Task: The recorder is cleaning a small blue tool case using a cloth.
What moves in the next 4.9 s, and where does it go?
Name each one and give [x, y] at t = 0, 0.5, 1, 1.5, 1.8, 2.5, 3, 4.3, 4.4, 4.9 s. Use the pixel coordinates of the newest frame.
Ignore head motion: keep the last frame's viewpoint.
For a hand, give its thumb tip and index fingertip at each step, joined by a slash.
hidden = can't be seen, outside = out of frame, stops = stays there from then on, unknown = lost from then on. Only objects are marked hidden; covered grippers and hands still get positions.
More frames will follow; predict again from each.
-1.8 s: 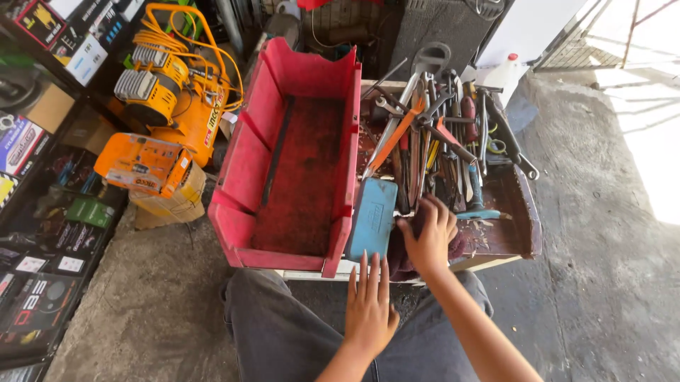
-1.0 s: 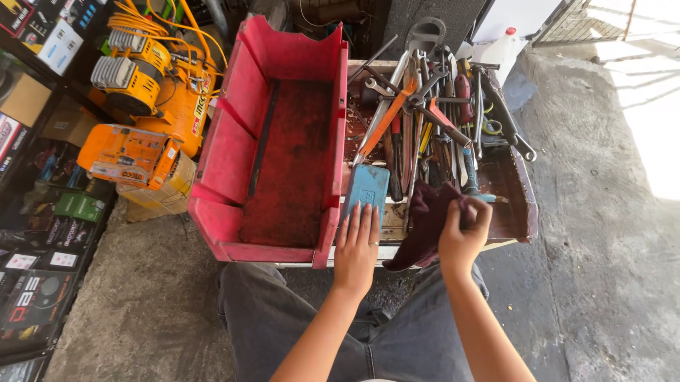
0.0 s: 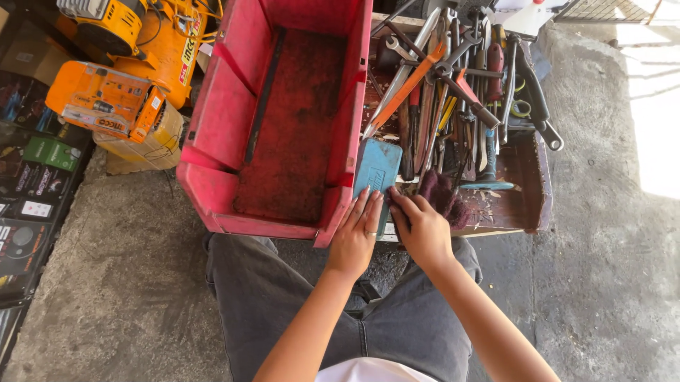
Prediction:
dark maroon cloth: [438, 202] [438, 209] [425, 214] [423, 214] [416, 217] [422, 213] [423, 210] [428, 215] [427, 215] [422, 221]
right hand: [392, 209]/[391, 195] [386, 210]/[383, 191] [384, 189]/[387, 181] [386, 187]/[390, 183] [400, 182]/[404, 177] [393, 188]/[391, 184] [390, 178]/[396, 175] [396, 196]/[398, 193] [396, 192]/[397, 190] [405, 196]/[403, 193]

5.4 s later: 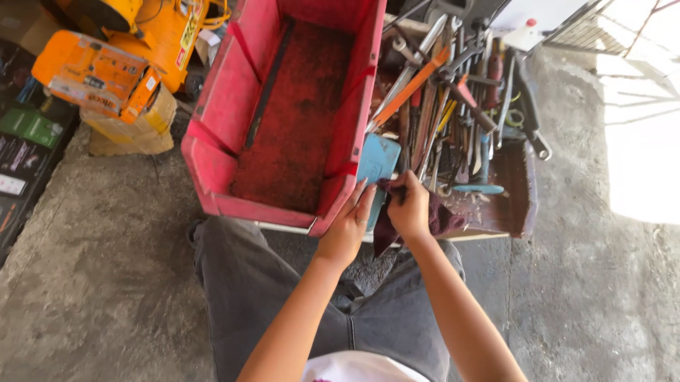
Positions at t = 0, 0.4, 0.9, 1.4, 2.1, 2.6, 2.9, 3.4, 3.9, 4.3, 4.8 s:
small blue tool case: [375, 178] [372, 177] [371, 178] [370, 176] [368, 173] [366, 173] [360, 172] stops
dark maroon cloth: [419, 216] [416, 216] [398, 219] [397, 210] [392, 206] [388, 211] [376, 206] stops
left hand: [361, 207]/[375, 188] [359, 205]/[373, 186] [359, 206]/[371, 186] [361, 204]/[373, 187] [366, 204]/[377, 188] [364, 225]/[376, 185] [361, 209]/[356, 163] [365, 191]/[363, 169] [364, 193]/[365, 173] [368, 195]/[369, 172] [370, 195]/[369, 170]
right hand: [397, 188]/[395, 187] [391, 189]/[395, 186] [397, 192]/[401, 188] [386, 180]/[392, 174] [378, 188]/[379, 183] [382, 183]/[384, 178] [375, 206]/[372, 189] [368, 213]/[368, 194] [369, 208]/[369, 186] [370, 209]/[369, 192] [371, 200]/[375, 183]

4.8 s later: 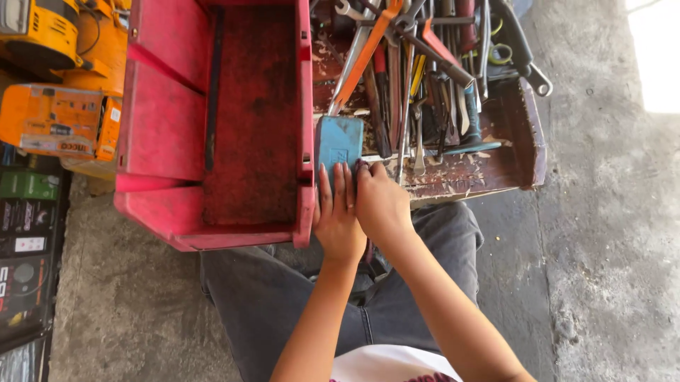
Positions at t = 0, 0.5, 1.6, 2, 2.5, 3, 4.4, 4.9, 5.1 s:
dark maroon cloth: [367, 196] [364, 190] [363, 189] [362, 187] [361, 185] [360, 189] [359, 213] stops
left hand: [354, 193]/[348, 166] [354, 194]/[345, 167] [358, 198]/[348, 173] [355, 199]/[348, 173] [352, 200]/[349, 173] [355, 220]/[346, 175] unknown
right hand: [363, 191]/[364, 171] [345, 192]/[358, 184] [354, 189]/[352, 173] [348, 190]/[346, 172] [348, 194]/[350, 173] [357, 192]/[355, 171] [369, 187]/[365, 173] stops

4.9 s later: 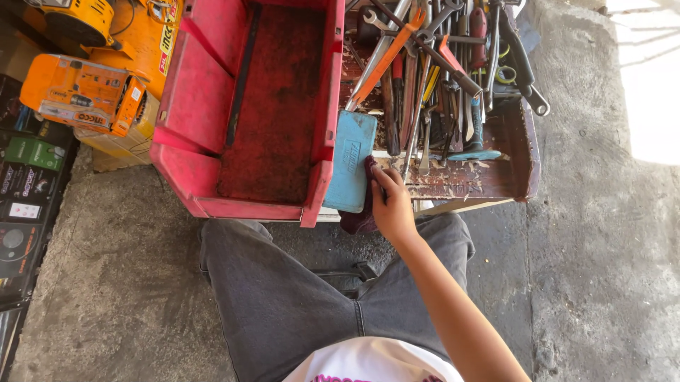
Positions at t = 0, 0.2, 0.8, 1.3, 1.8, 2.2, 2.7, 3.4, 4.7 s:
dark maroon cloth: [362, 207] [363, 206] [381, 210] [377, 203] [377, 199] [378, 199] [378, 195] stops
right hand: [375, 182]/[372, 168] [376, 182]/[373, 168] [385, 174]/[385, 161] [376, 179]/[372, 171] [383, 170]/[377, 166] [375, 173]/[376, 168] stops

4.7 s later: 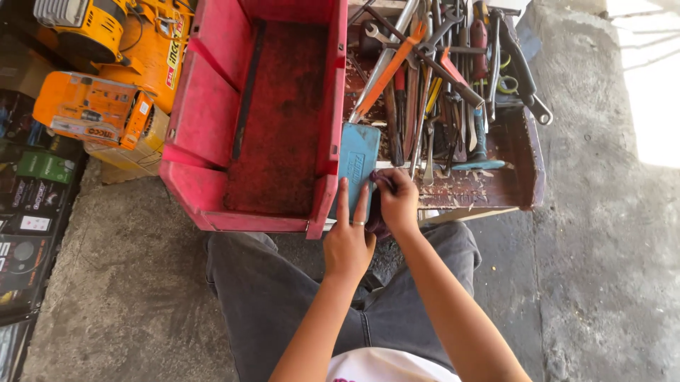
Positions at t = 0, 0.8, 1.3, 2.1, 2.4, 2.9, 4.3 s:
dark maroon cloth: [378, 205] [381, 208] [381, 208] [376, 202] [379, 190] [379, 190] [373, 189]
left hand: [365, 232]/[368, 185] [367, 234]/[371, 187] [366, 234]/[371, 187] [370, 230]/[370, 187] [367, 226]/[363, 189] [368, 230]/[362, 199] [363, 233]/[363, 185]
right hand: [378, 180]/[377, 177] [381, 179]/[380, 175] [379, 182]/[379, 179] [378, 199]/[371, 175] [366, 191]/[381, 176] [374, 181]/[382, 172] [376, 193]/[375, 172]

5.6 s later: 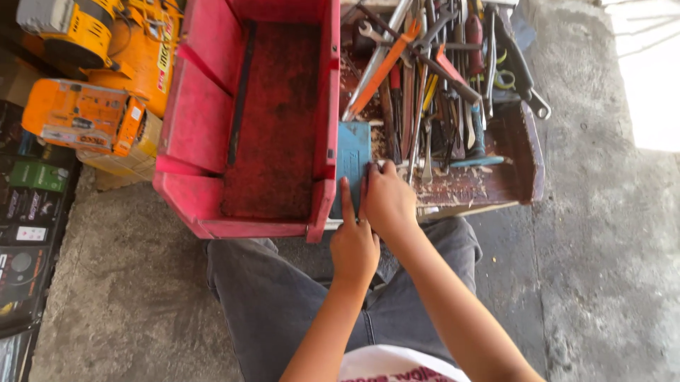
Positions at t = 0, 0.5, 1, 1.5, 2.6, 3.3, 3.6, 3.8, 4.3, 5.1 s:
dark maroon cloth: [368, 191] [366, 191] [375, 198] [371, 208] [383, 223] [376, 194] [383, 200] [383, 193] [374, 193] [375, 196]
left hand: [368, 230]/[363, 183] [367, 220]/[360, 181] [362, 225]/[354, 192] [363, 217]/[353, 192] [369, 200]/[382, 167] [376, 213]/[349, 160] [369, 217]/[350, 161] [369, 215]/[350, 161] [364, 217]/[358, 165] [362, 215]/[364, 173]
right hand: [364, 179]/[373, 171] [365, 198]/[367, 174] [380, 209]/[366, 171] [380, 226]/[362, 196] [379, 218]/[371, 202] [361, 176]/[368, 167] [375, 166]/[379, 162] [377, 171]/[377, 165] [369, 180]/[370, 174] [372, 185]/[375, 180]

